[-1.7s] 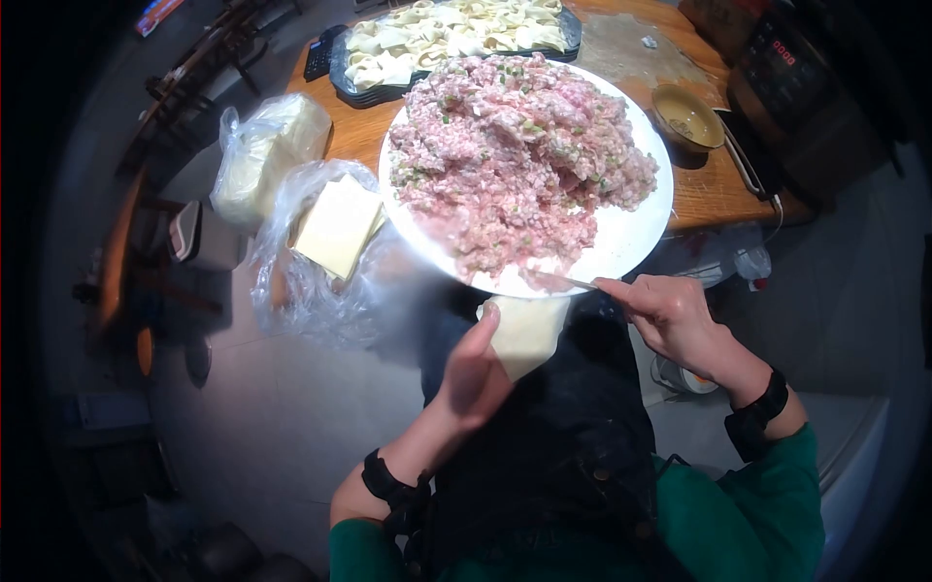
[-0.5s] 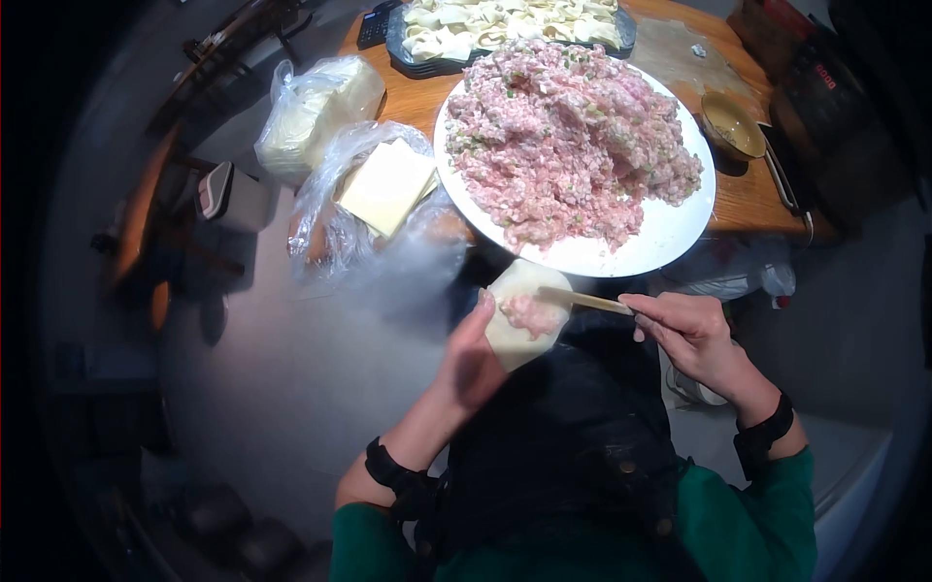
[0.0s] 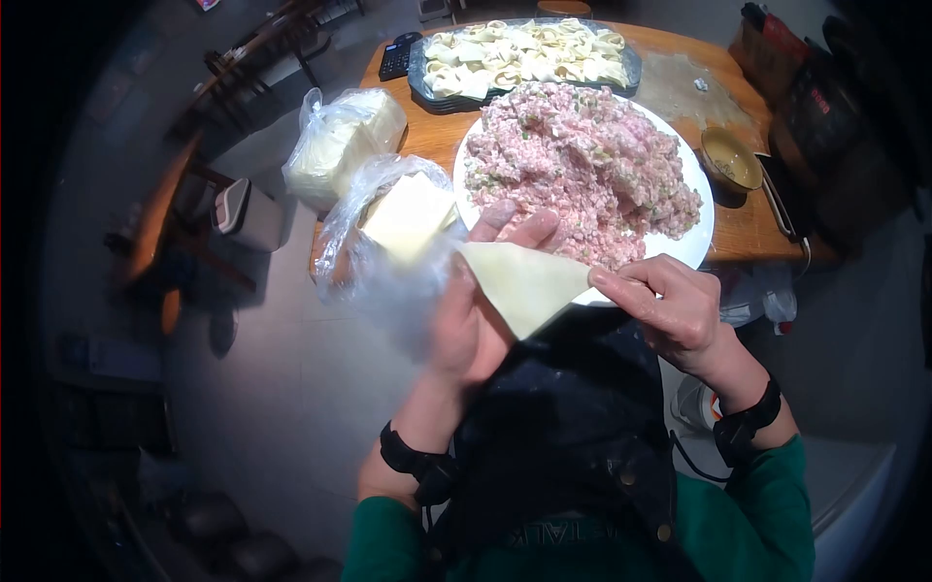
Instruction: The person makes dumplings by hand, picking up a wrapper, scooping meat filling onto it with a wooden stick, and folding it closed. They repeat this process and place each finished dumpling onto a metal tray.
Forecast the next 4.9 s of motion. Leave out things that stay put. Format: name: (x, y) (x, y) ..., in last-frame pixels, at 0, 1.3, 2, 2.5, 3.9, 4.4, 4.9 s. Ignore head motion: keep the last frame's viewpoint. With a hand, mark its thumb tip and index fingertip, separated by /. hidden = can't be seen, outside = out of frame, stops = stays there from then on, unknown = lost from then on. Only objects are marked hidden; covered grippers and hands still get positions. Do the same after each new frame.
flat wooden stick: hidden (605, 247) (650, 226) (562, 101) (609, 266) (650, 280) (644, 281)
square dumpling wrapper: (524, 285) (564, 269) (566, 273) (546, 139) hidden hidden hidden
square dumpling wrapper: hidden hidden hidden hidden (315, 189) (506, 341) (568, 339)
left hand: (459, 255)/(512, 225) (556, 254)/(566, 239) (541, 251)/(547, 227) (495, 243)/(507, 206) (280, 209)/(294, 183) (483, 329)/(503, 314) (547, 312)/(570, 314)
right hand: (629, 301)/(595, 277) (659, 257)/(649, 256) (596, 266)/(593, 237) (584, 147)/(588, 130) (654, 291)/(636, 269) (702, 312)/(681, 283) (689, 305)/(664, 281)

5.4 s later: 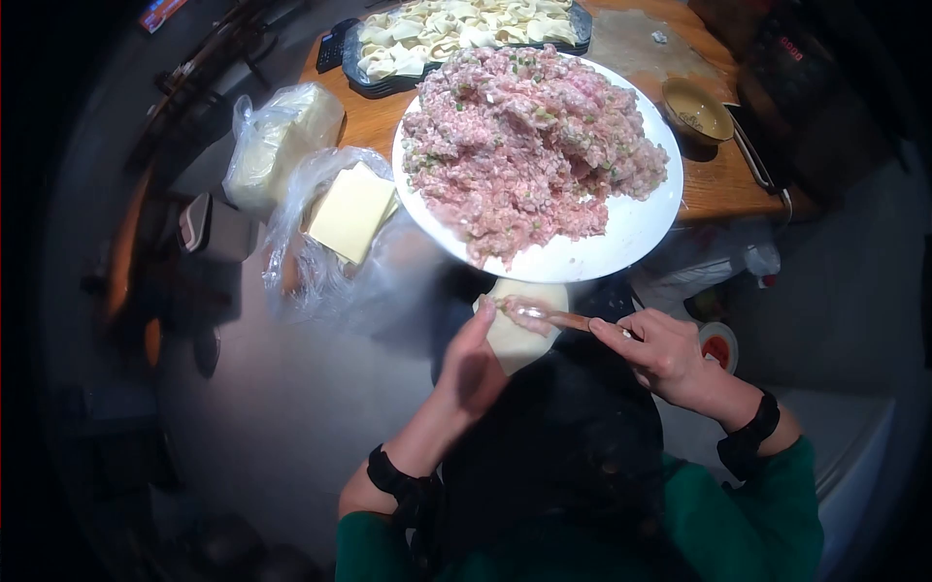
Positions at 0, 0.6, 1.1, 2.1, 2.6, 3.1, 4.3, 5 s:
flat wooden stick: (572, 320) hidden hidden (563, 190) (594, 224) (480, 254) (610, 230) (632, 236)
square dumpling wrapper: (523, 322) (477, 293) (476, 266) (504, 251) (498, 257) (513, 243) hidden hidden
square dumpling wrapper: hidden hidden hidden hidden hidden hidden (340, 213) (399, 301)
left hand: (488, 298)/(525, 290) (401, 274)/(459, 226) (435, 263)/(453, 210) (492, 232)/(503, 212) (442, 236)/(463, 209) (483, 258)/(493, 214) (302, 195)/(306, 196) (349, 295)/(379, 272)
right hand: (634, 343)/(597, 322) (592, 301)/(548, 278) (590, 289)/(558, 270) (600, 230)/(596, 223) (529, 258)/(526, 228) (531, 212)/(537, 204) (646, 260)/(628, 234) (688, 271)/(663, 242)

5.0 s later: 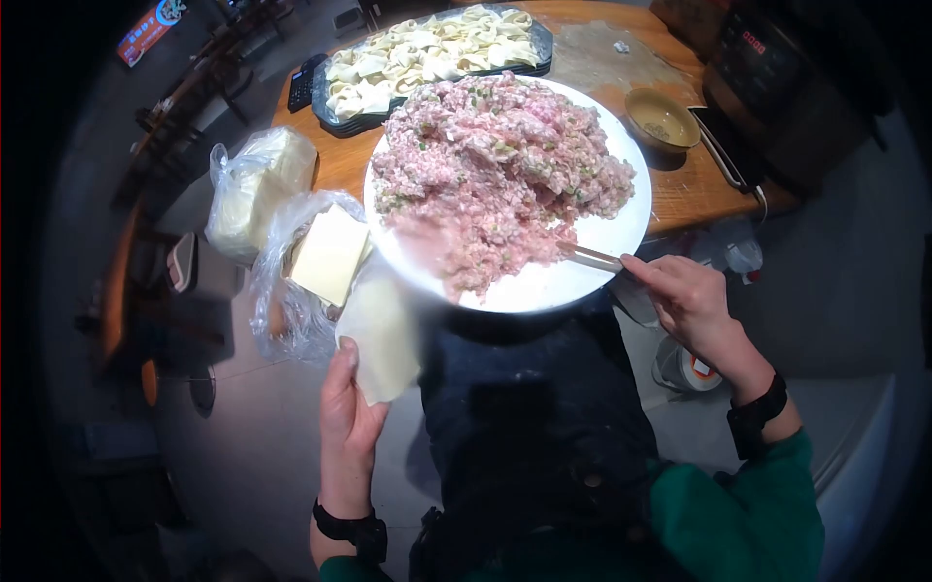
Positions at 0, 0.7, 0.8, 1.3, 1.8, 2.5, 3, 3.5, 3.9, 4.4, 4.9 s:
flat wooden stick: (600, 258) (577, 260) (579, 264) (548, 322) (533, 331) (643, 193) (682, 137) (545, 214) (560, 257) (467, 326) (482, 117)
square dumpling wrapper: (380, 340) (510, 353) (513, 350) (516, 347) (487, 334) (463, 299) (480, 294) (485, 290) (477, 289) (491, 295) hidden
left hand: (333, 339)/(360, 314) (481, 336)/(502, 330) (487, 332)/(508, 326) (485, 326)/(517, 314) (422, 319)/(472, 297) (423, 287)/(432, 249) (446, 268)/(458, 252) (474, 270)/(477, 241) (429, 274)/(441, 241) (468, 304)/(475, 270) (330, 269)/(327, 258)
right hand: (660, 286)/(631, 261) (637, 282)/(606, 261) (634, 284)/(603, 265) (617, 343)/(576, 321) (579, 343)/(544, 313) (583, 317)/(546, 300) (701, 143)/(698, 139) (573, 258)/(572, 247) (505, 296)/(505, 272) (510, 273)/(509, 261) (526, 160)/(514, 128)

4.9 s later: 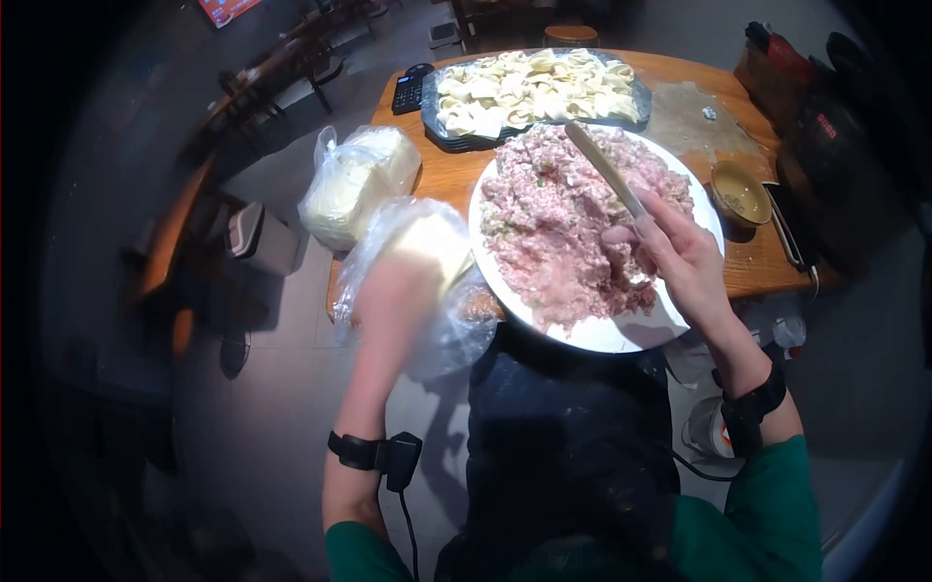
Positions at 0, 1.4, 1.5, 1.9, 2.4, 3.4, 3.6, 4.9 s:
flat wooden stick: (609, 173) (651, 306) (650, 307) (632, 300) (394, 213) (403, 191) (423, 310) (685, 300)
square dumpling wrapper: hidden (358, 233) (344, 230) (417, 265) (414, 271) (320, 321) (390, 356) (529, 411)
left hand: (430, 275)/(429, 265) (336, 232)/(343, 229) (320, 229)/(329, 222) (374, 244)/(378, 235) (390, 247)/(391, 237) (285, 326)/(300, 295) (351, 350)/(374, 324) (512, 395)/(528, 388)
right hand: (641, 221)/(631, 188) (681, 331)/(665, 314) (679, 331)/(663, 315) (664, 327)/(649, 310) (425, 247)/(426, 243) (432, 221)/(438, 211) (475, 322)/(460, 315) (727, 339)/(713, 310)

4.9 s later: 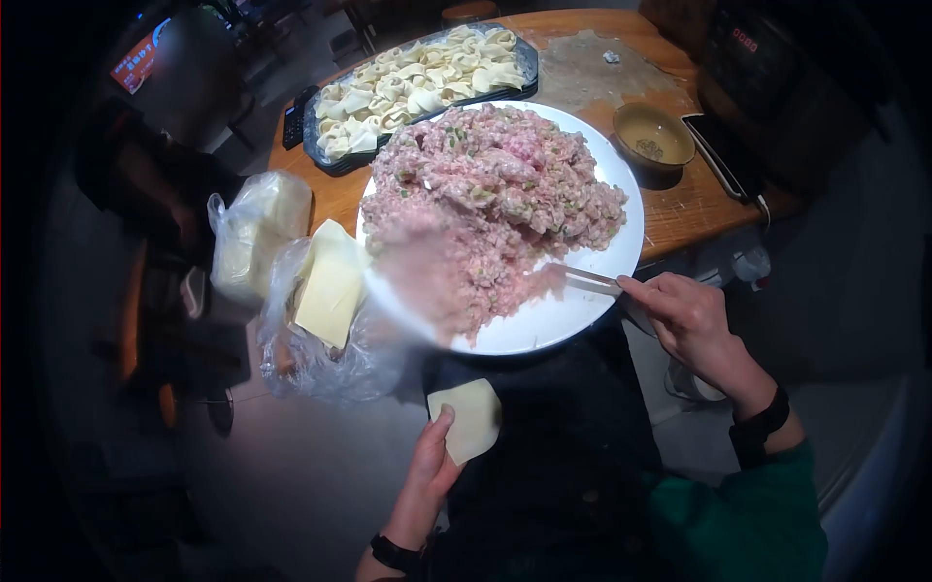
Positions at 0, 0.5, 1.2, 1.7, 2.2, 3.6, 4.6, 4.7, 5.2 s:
flat wooden stick: (594, 278) (577, 299) (548, 352) (580, 304) (520, 378) hidden (529, 280) (494, 284) (430, 410)
square dumpling wrapper: (467, 419) (489, 392) (518, 388) (507, 384) (487, 396) (406, 341) (457, 326) (457, 335) (439, 364)
left hand: (445, 408)/(463, 396) (465, 380)/(485, 369) (485, 366)/(517, 352) (473, 367)/(504, 352) (452, 386)/(486, 373) (345, 345)/(361, 275) (425, 309)/(434, 267) (412, 319)/(424, 275) (418, 362)/(422, 350)
right hand: (657, 310)/(629, 283) (636, 321)/(605, 300) (611, 368)/(579, 351) (645, 324)/(615, 307) (595, 391)/(555, 383) (543, 334)/(507, 323) (522, 347)/(526, 307) (487, 378)/(492, 330) (474, 358)/(426, 348)

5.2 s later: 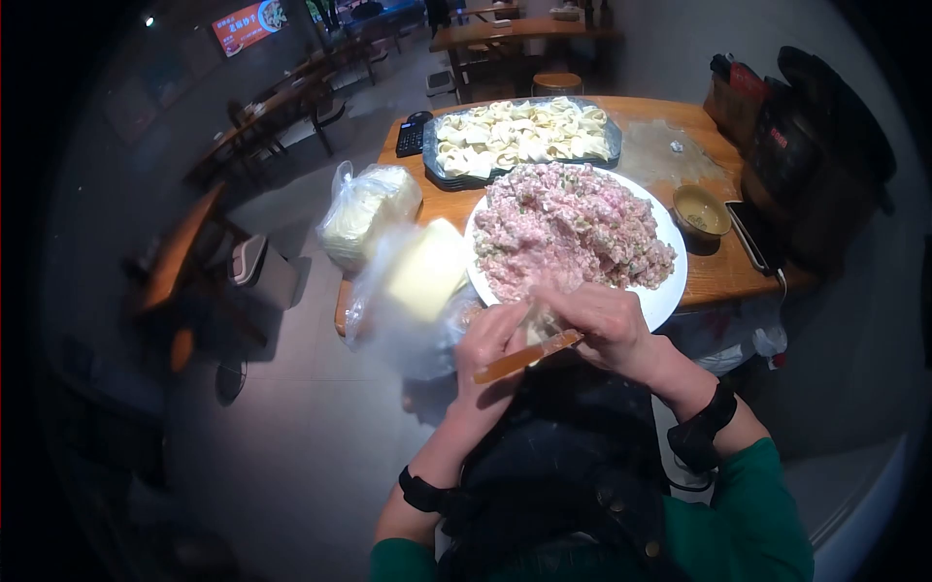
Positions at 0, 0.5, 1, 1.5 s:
flat wooden stick: (527, 356) (504, 109) (610, 300) hidden
left hand: (522, 322)/(528, 314) (449, 337)/(446, 305) (495, 360)/(500, 379) (462, 225)/(499, 203)
right hand: (568, 324)/(545, 299) (510, 138)/(523, 114) (635, 303)/(635, 301) (598, 252)/(589, 190)

